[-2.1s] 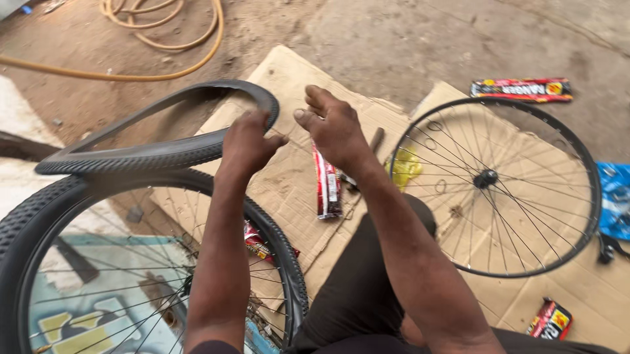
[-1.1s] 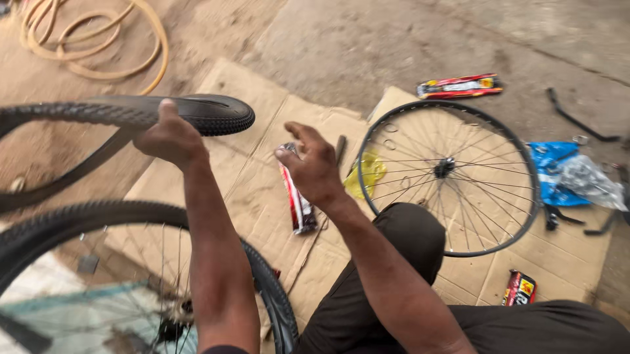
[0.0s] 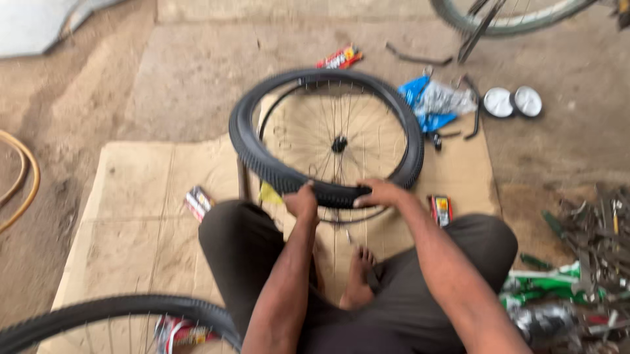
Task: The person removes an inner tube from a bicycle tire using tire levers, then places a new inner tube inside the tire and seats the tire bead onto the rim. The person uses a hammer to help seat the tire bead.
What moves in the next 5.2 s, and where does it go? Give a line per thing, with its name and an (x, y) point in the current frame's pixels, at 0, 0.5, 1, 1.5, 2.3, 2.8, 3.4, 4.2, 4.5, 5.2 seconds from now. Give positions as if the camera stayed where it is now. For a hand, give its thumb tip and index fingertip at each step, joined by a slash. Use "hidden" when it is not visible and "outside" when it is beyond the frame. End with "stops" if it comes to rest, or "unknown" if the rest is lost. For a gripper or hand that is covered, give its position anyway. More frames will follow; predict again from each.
black knobby bicycle tire: (326, 138) (331, 146) (332, 157) (333, 161) (337, 167) (346, 172) (344, 176) (339, 153) stops
left hand: (311, 180)/(294, 193) (260, 94)/(243, 91) (261, 148)/(236, 136) (259, 169)/(221, 163) (259, 172)/(233, 165) (257, 169)/(238, 167) (255, 177)/(235, 172) (255, 163)/(232, 152) (256, 157)/(236, 146) (255, 153)/(239, 142)
right hand: (349, 208)/(350, 181) (404, 170)/(405, 153) (406, 126)/(417, 111) (406, 141)/(434, 120) (418, 138)/(437, 133) (434, 146)/(445, 145) (422, 165)/(458, 141) (418, 144)/(447, 126) (420, 141)/(449, 126) (422, 146)/(448, 134)

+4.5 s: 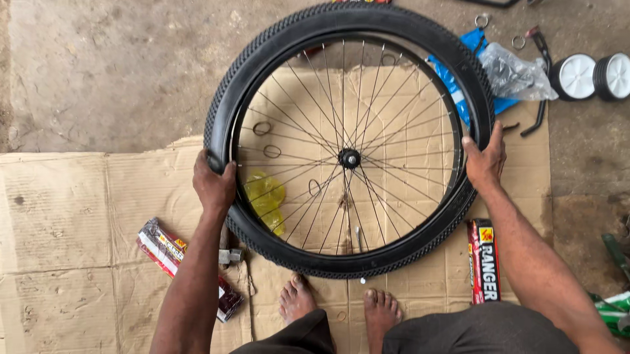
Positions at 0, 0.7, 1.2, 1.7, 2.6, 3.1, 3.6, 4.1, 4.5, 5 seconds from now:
black knobby bicycle tire: (348, 141) (349, 137) (343, 148) (347, 146) (345, 145) (347, 153) (347, 154) (343, 151) (345, 148) (353, 145)
metal tire lever: (359, 244) (359, 244) (359, 244) (359, 244) (359, 244) (359, 244) (349, 262) (339, 281) (331, 296) (288, 222)
left hand: (234, 158)/(203, 143) (232, 155)/(207, 140) (232, 163)/(203, 148) (248, 196)/(209, 180) (270, 226)/(226, 213) (268, 220)/(224, 205) (271, 221)/(226, 207) (267, 212)/(226, 197) (256, 192)/(221, 168) (254, 199)/(213, 184)
right hand: (460, 133)/(502, 111) (463, 140)/(498, 122) (453, 157)/(491, 140) (437, 200)/(480, 189) (422, 249)/(442, 227) (339, 306)/(344, 277) (356, 241)/(371, 224) (332, 307)/(343, 302) (337, 296)/(333, 302) (302, 229)/(296, 226)

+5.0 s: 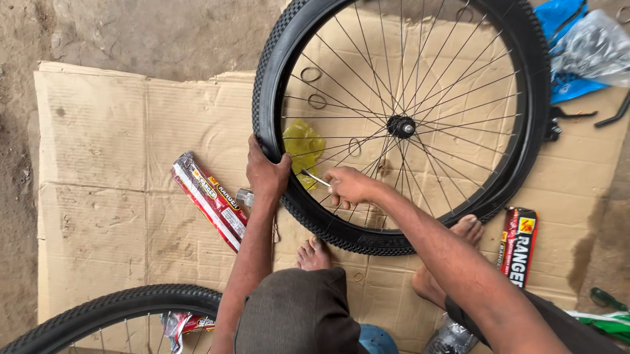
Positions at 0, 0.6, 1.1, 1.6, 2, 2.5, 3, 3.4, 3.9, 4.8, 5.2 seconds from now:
metal tire lever: (319, 180) (302, 185) (310, 181) (288, 189) (288, 208) (338, 202) (330, 192) (323, 183) (329, 190) (288, 197) (311, 212)
wooden-handled hammer: (244, 198) (244, 198) (244, 198) (244, 198) (245, 162) (179, 194) stops
left hand: (288, 151)/(249, 129) (289, 160)/(253, 137) (292, 158)/(256, 134) (292, 159)/(261, 134) (262, 179)/(244, 164) (318, 183)/(266, 178) (296, 156)/(252, 150) (296, 168)/(273, 161) (295, 177)/(272, 166) (289, 179)/(270, 167) (300, 178)/(261, 157)
right hand: (330, 190)/(323, 186) (298, 194)/(300, 198) (321, 196)/(313, 194) (283, 191)/(280, 197) (289, 220)/(286, 226) (341, 209)/(351, 215) (324, 189)/(325, 201) (333, 193)/(331, 185) (318, 192)/(318, 203) (284, 194)/(283, 195) (319, 222)/(323, 227)

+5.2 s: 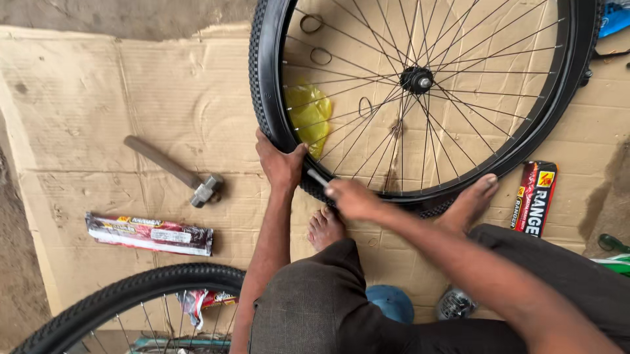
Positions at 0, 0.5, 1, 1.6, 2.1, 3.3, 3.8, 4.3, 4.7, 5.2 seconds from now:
black knobby bicycle tire: (423, 57) (425, 58) (422, 54) (408, 60) (419, 57) (426, 56) (425, 56) (421, 62) (428, 54) (425, 61)
metal tire lever: (320, 180) (367, 171) (335, 186) (334, 203) (325, 155) (313, 177) (332, 167) (327, 166) (308, 177) (350, 182)
left hand: (304, 144)/(260, 124) (326, 166)/(278, 156) (326, 167)/(278, 157) (320, 157)/(268, 149) (305, 146)/(263, 138) (308, 153)/(271, 136) (311, 148)/(267, 138) (312, 155)/(268, 143) stops
right hand: (327, 189)/(331, 194) (355, 182)/(350, 187) (333, 200)/(334, 207) (347, 211)/(351, 206) (339, 163)/(330, 157) (302, 185)/(306, 193) (346, 171)/(336, 167) (339, 171)/(334, 177) (299, 185)/(298, 192) (359, 185)/(358, 185)

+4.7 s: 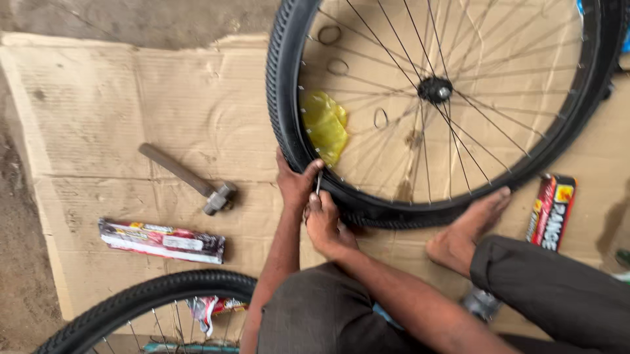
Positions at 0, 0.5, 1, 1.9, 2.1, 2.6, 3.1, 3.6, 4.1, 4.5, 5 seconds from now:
black knobby bicycle tire: (444, 64) (441, 72) (441, 81) (430, 80) (431, 86) (424, 79) (408, 58) (403, 67) (454, 112) stops
spoked black wheel rim: (435, 89) (434, 94) (438, 102) (434, 94) (435, 99) (437, 92) (429, 68) (411, 57) (484, 131) stops
metal tire lever: (319, 185) (361, 191) (354, 203) (391, 204) (387, 207) (381, 225) (389, 221) (465, 220) hidden hidden hidden
red Ranger inner tube packet: (551, 212) (551, 212) (551, 212) (551, 212) (551, 212) (551, 212) (551, 212) (551, 212) (551, 212) (581, 194) outside
left hand: (322, 162)/(280, 145) (323, 165)/(283, 147) (325, 170)/(281, 154) (323, 166)/(277, 149) (324, 169)/(274, 152) (325, 167)/(279, 149) (335, 164)/(314, 153) (310, 151)/(281, 147) (444, 105)/(407, 18) (570, 187)/(559, 108) (599, 112)/(587, 64)
right hand: (310, 192)/(308, 200) (370, 194)/(369, 194) (361, 213)/(367, 216) (406, 203)/(408, 203) (400, 209)/(408, 206) (374, 228)/(379, 235) (399, 222)/(402, 222) (490, 212)/(477, 197) (528, 196)/(546, 173) (552, 193)/(565, 175) (508, 205)/(585, 93)

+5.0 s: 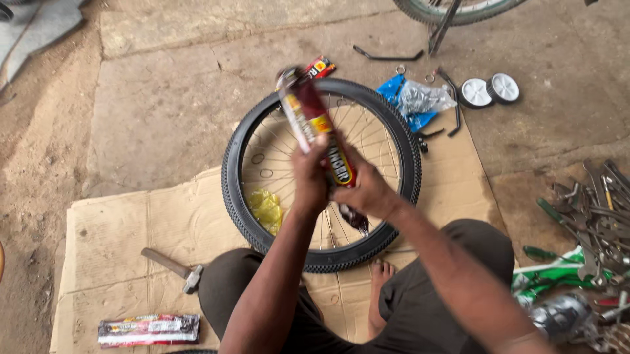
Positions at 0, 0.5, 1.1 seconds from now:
red Ranger inner tube packet: (322, 148) (299, 171) (283, 168)
left hand: (326, 137)/(334, 127) (292, 143)/(302, 125) (240, 149)/(262, 142)
right hand: (333, 194)/(333, 135) (329, 219)/(316, 212) (329, 216)/(332, 158)

